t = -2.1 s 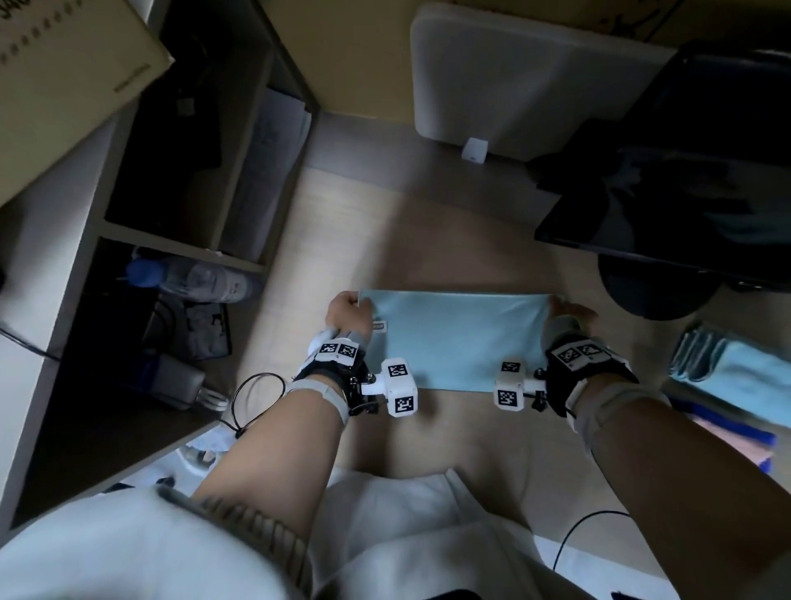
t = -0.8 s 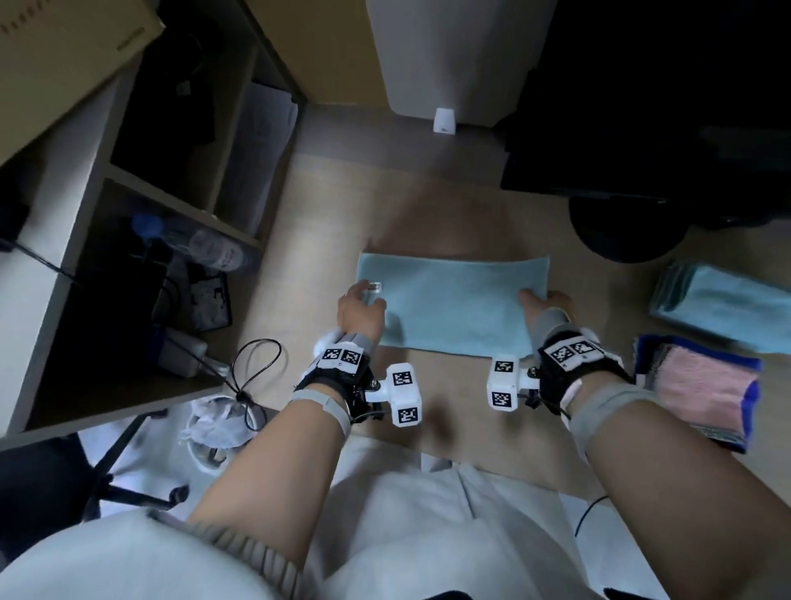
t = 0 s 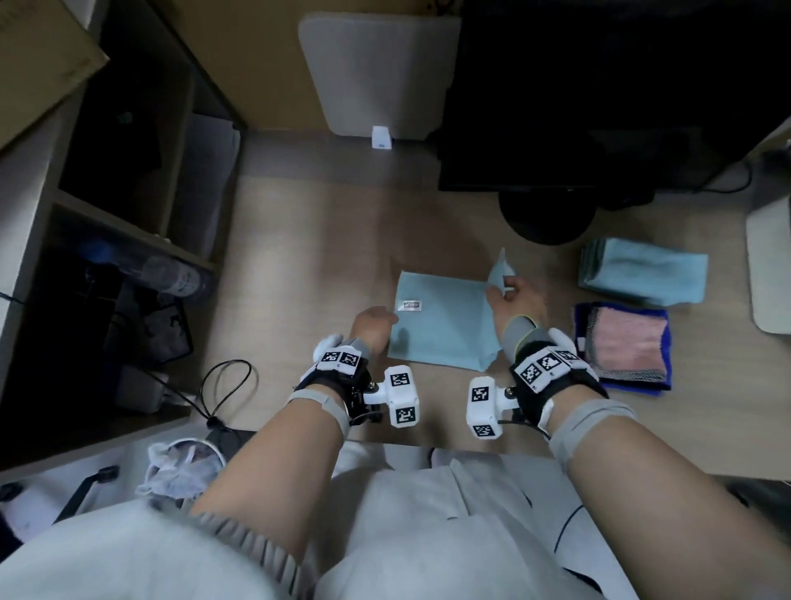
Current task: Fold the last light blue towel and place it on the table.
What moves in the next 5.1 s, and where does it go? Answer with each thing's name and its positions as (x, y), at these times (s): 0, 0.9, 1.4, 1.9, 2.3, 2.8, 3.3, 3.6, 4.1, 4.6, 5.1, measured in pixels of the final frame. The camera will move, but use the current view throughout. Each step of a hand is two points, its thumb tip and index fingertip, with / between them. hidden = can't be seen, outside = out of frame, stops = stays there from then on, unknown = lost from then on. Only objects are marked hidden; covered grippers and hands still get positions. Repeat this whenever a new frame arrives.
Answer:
light blue towel: (452, 319) (441, 309) (440, 325) (450, 330) (468, 348) (466, 349) (462, 335) (458, 331) (454, 325) (475, 321) (560, 347)
left hand: (389, 318)/(389, 315) (393, 300)/(403, 302) (410, 354)/(411, 348) (419, 348)/(416, 368) (438, 370)/(413, 347) (413, 372)/(433, 366) (429, 340)/(421, 351) (425, 332)/(413, 347) (419, 323)/(413, 324) (435, 320)/(437, 323) (528, 318)/(514, 335)
right hand: (496, 288)/(501, 285) (410, 306)/(419, 296) (455, 356)/(489, 364) (474, 359)/(472, 352) (504, 381)/(509, 350) (525, 392)/(497, 364) (498, 335)/(502, 361) (498, 323)/(499, 346) (467, 313)/(504, 322) (488, 322)/(487, 314) (577, 348)/(579, 343)

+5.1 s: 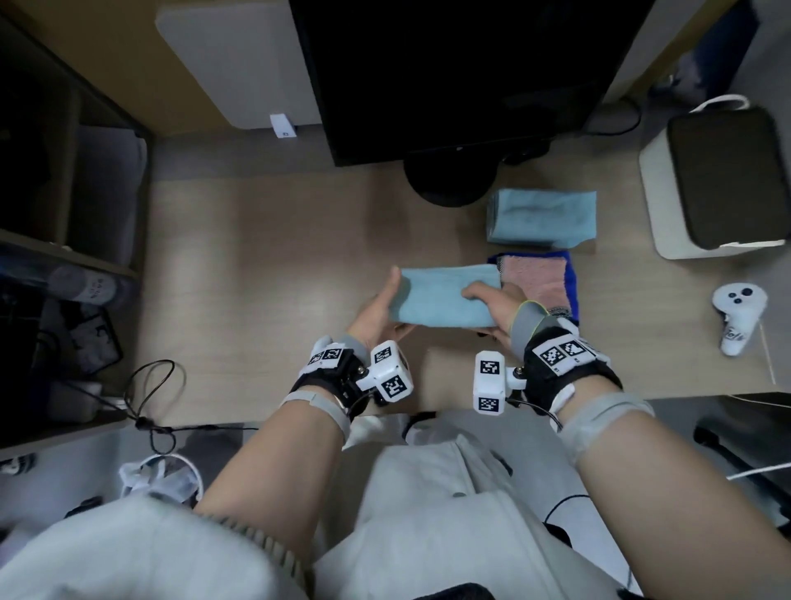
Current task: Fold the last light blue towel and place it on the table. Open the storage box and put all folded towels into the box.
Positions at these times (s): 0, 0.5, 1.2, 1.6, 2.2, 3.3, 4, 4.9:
light blue towel: (445, 296) (512, 255) (553, 209) (545, 210) (554, 209) (554, 209) (461, 212) (442, 218)
stack of light blue towels: (543, 218) (543, 218) (543, 218) (543, 218) (543, 218) (543, 218) (459, 218) (442, 221)
left hand: (404, 270)/(411, 294) (489, 246)/(482, 260) (530, 191)/(516, 207) (509, 205)/(504, 215) (496, 221)/(484, 238) (498, 166)/(487, 198) (434, 197)/(418, 227) (537, 159)/(518, 154)
right hand: (459, 293)/(466, 290) (539, 252)/(542, 252) (586, 205)/(584, 226) (575, 204)/(593, 220) (601, 212)/(628, 211) (620, 184)/(604, 228) (484, 178)/(496, 212) (625, 175)/(629, 191)

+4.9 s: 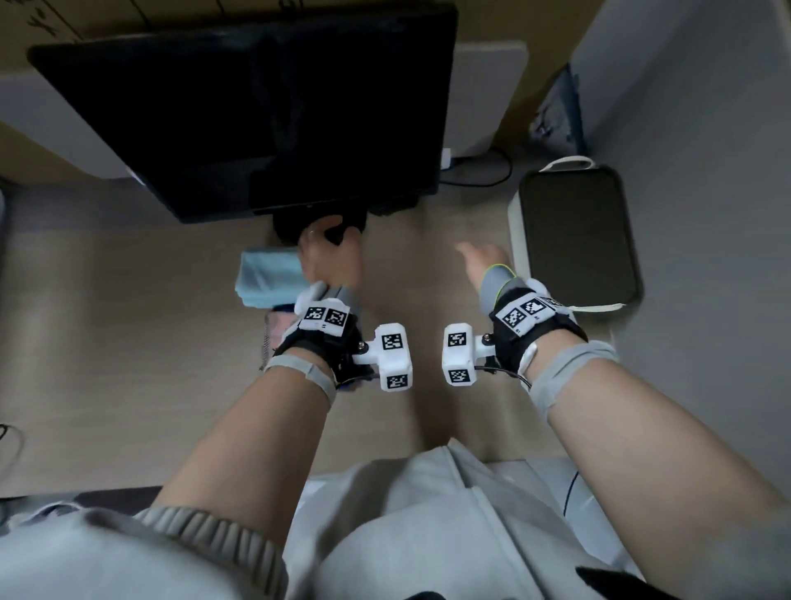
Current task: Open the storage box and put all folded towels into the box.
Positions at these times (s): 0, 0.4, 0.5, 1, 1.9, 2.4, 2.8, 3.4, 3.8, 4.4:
stack of pink and dark blue towels: (279, 334) (279, 334) (279, 334) (279, 334) (279, 334) (279, 334) (279, 334) (289, 353) (383, 318) (508, 257)
dark storage box lid: (578, 238) (578, 238) (574, 237) (506, 275) (339, 264) (141, 350) (140, 341) stops
cream storage box: (570, 240) (570, 240) (569, 240) (506, 277) (500, 282) stops
left hand: (349, 228)/(341, 218) (559, 257)/(520, 262) (559, 279)/(530, 281) (466, 317)/(453, 319) (294, 311)/(302, 322) (115, 391)/(125, 403) (187, 352)/(193, 351) (268, 352)/(271, 367) (355, 320)/(365, 327) (485, 266)/(493, 267)
right hand: (454, 240)/(473, 251) (605, 256)/(604, 247) (617, 265)/(616, 257) (555, 275)/(567, 264) (394, 271)/(396, 268) (230, 328)/(230, 336) (305, 325)/(367, 332) (278, 352)/(306, 350) (385, 321)/(399, 323) (522, 256)/(528, 264)

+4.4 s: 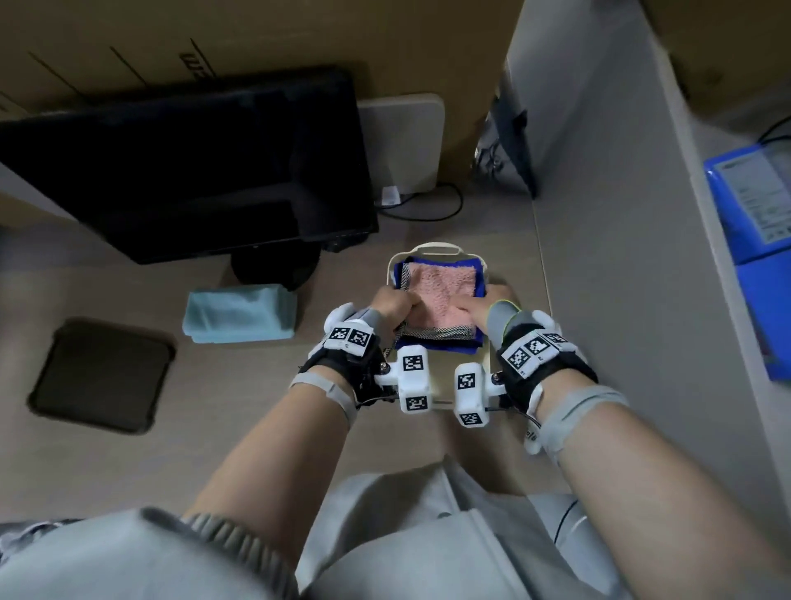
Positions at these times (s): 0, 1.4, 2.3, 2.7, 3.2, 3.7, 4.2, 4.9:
light blue towel: (239, 313) (239, 313) (239, 313) (239, 313) (239, 313) (244, 313) (242, 314) (309, 303)
stack of light blue towels: (241, 314) (241, 314) (241, 314) (241, 314) (241, 314) (243, 314) (240, 315) (308, 306)
left hand: (415, 309)/(420, 311) (392, 341)/(384, 330) (392, 351)/(391, 335) (380, 333)/(368, 314) (215, 319)/(217, 331) (212, 299)/(191, 302) (206, 295)/(219, 320) (276, 286)/(286, 304)
right hand: (450, 299)/(462, 305) (430, 310)/(433, 333) (422, 307)/(424, 320) (448, 319)/(451, 321) (287, 293)/(292, 301) (240, 294)/(292, 305) (239, 282)/(292, 310) (316, 278)/(347, 295)

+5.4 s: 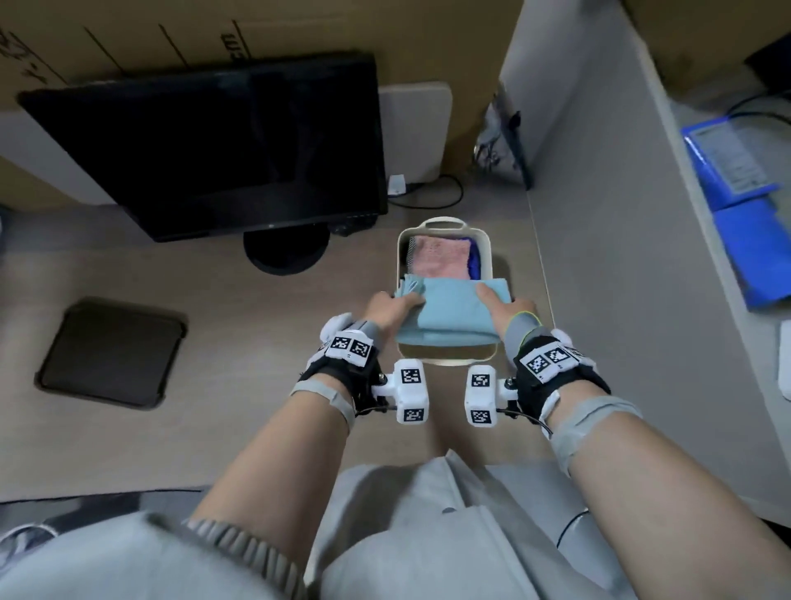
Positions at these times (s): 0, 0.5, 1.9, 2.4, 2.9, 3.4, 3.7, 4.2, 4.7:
light blue towel: (451, 309) (443, 320) (441, 330) (441, 327) (447, 324) (435, 326) stops
stack of light blue towels: (451, 312) (442, 322) (441, 331) (441, 328) (447, 325) (435, 327) stops
dark storage box lid: (111, 353) (111, 353) (111, 353) (111, 353) (111, 353) (111, 353) (111, 353) (111, 353) (148, 355)
left hand: (422, 297)/(407, 305) (424, 302)/(407, 312) (420, 321)/(424, 325) (426, 327)/(429, 327) (425, 319)/(429, 321) (376, 309)/(384, 301) (254, 330)/(263, 323) (63, 372)/(53, 370) (76, 359)/(75, 363)
right hand: (483, 285)/(506, 305) (465, 296)/(483, 320) (453, 307)/(458, 314) (447, 294)/(451, 307) (458, 291)/(461, 299) (424, 300)/(424, 305) (306, 306)/(302, 315) (145, 349)/(152, 357) (157, 345)/(196, 348)

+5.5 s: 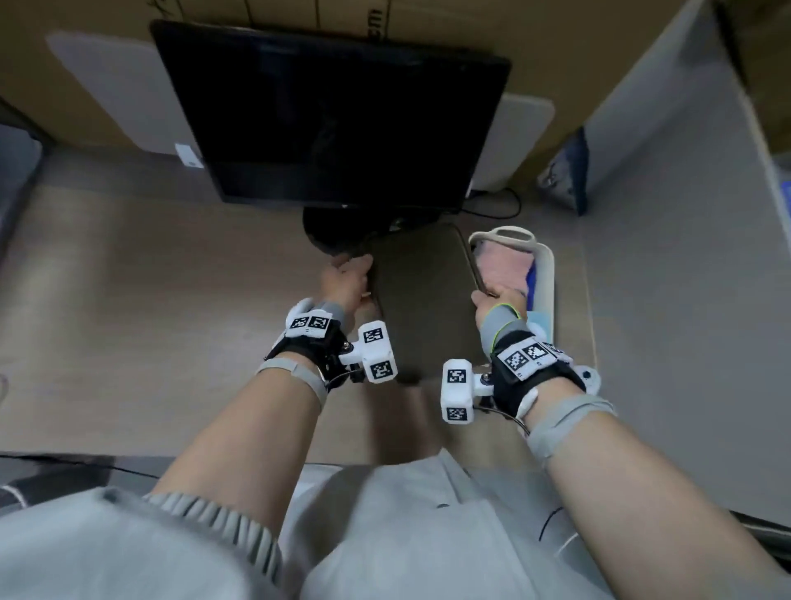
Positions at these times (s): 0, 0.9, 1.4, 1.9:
dark storage box lid: (423, 301) (508, 294) (509, 306) (527, 298)
left hand: (372, 263)/(360, 260) (461, 288)/(469, 272) (466, 289)/(458, 283) (487, 285)/(478, 279)
right hand: (474, 295)/(475, 283) (557, 307)/(558, 299) (560, 304)/(560, 303) (580, 302)/(587, 299)

